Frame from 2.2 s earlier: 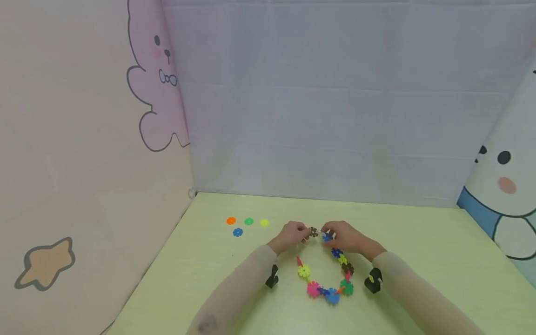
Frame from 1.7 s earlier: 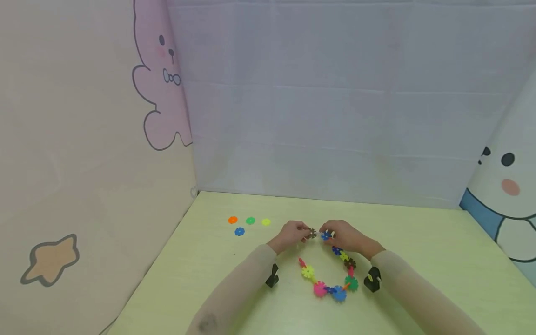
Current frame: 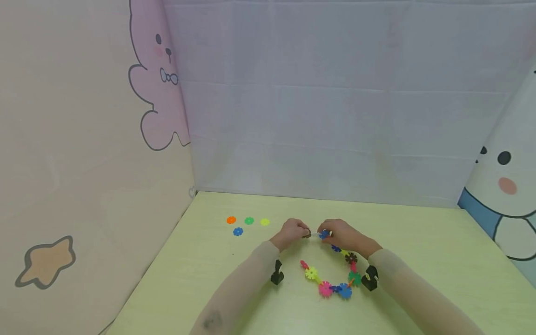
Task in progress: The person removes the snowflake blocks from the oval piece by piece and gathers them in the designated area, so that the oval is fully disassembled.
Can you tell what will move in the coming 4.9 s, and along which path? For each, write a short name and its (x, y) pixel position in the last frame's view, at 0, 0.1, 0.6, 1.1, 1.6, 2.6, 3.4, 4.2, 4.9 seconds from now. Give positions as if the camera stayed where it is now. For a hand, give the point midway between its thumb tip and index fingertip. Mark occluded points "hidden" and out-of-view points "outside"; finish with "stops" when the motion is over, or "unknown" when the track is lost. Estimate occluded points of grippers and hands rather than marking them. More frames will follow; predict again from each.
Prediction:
brown snowflake block: (307, 234) (307, 232) (298, 232) (276, 229) (262, 229) (257, 232) stops
left hand: (309, 232) (308, 231) (299, 230) (277, 226) (260, 230) (256, 229) (293, 231) (313, 234) (312, 235)

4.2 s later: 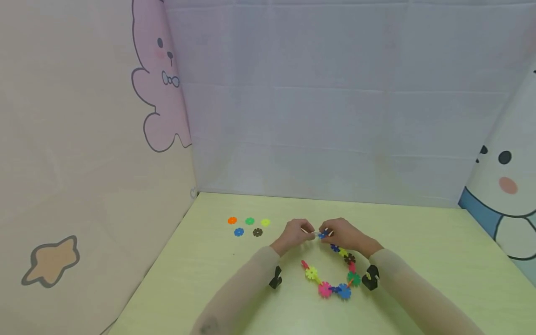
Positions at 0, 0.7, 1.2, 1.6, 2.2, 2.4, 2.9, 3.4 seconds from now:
white snowflake block: (315, 234) (314, 232) (315, 232) (316, 233) (316, 232) (314, 231) (301, 225) (287, 225)
left hand: (313, 234) (312, 235) (316, 234) (317, 234) (317, 233) (316, 232) (302, 226) (287, 226)

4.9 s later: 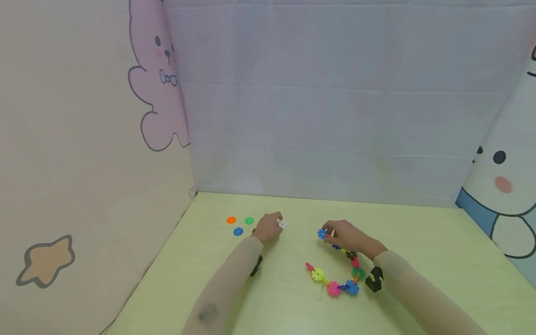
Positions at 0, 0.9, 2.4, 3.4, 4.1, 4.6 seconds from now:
blue snowflake block: (322, 234) (318, 233) (311, 235) (308, 235) (300, 230) (286, 229)
orange snowflake block: (328, 236) (324, 236) (318, 237) stops
dark blue snowflake block: (336, 247) (332, 245) (326, 239) stops
left hand: (280, 224) (301, 236) (308, 235) (311, 234) (302, 228) (287, 228)

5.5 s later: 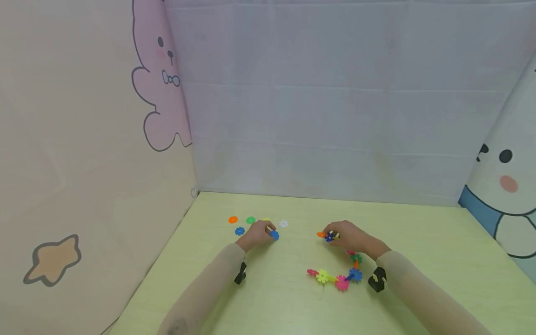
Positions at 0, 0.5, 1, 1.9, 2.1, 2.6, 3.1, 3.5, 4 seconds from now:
left hand: (274, 236) (275, 232) (294, 234) (312, 237) stops

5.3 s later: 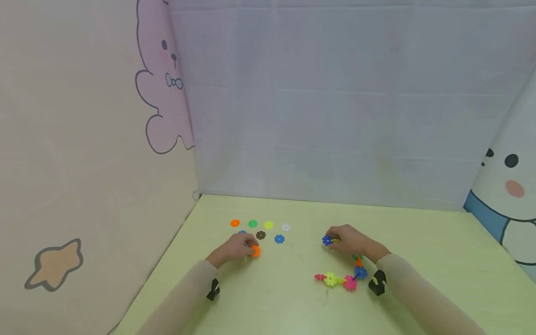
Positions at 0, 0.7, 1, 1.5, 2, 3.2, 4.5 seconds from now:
left hand: (254, 250) (245, 248) (244, 245) (265, 239) (295, 239) (318, 241) (323, 237)

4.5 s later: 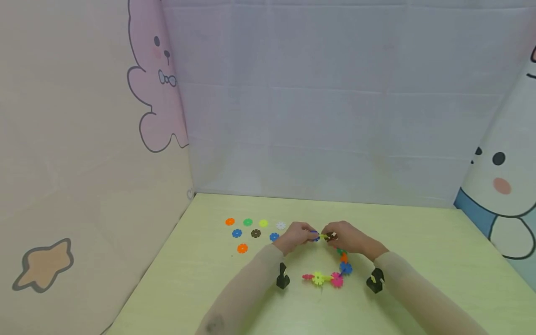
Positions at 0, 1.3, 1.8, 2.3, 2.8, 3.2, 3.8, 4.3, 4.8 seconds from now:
dark blue snowflake block: (315, 235) (304, 235) (289, 234) (273, 237) (264, 247) (263, 251) (262, 251) (262, 251) hidden
left hand: (317, 235) (306, 233) (290, 235) (273, 236) (263, 247) (262, 250) (262, 243) (283, 239) (304, 236)

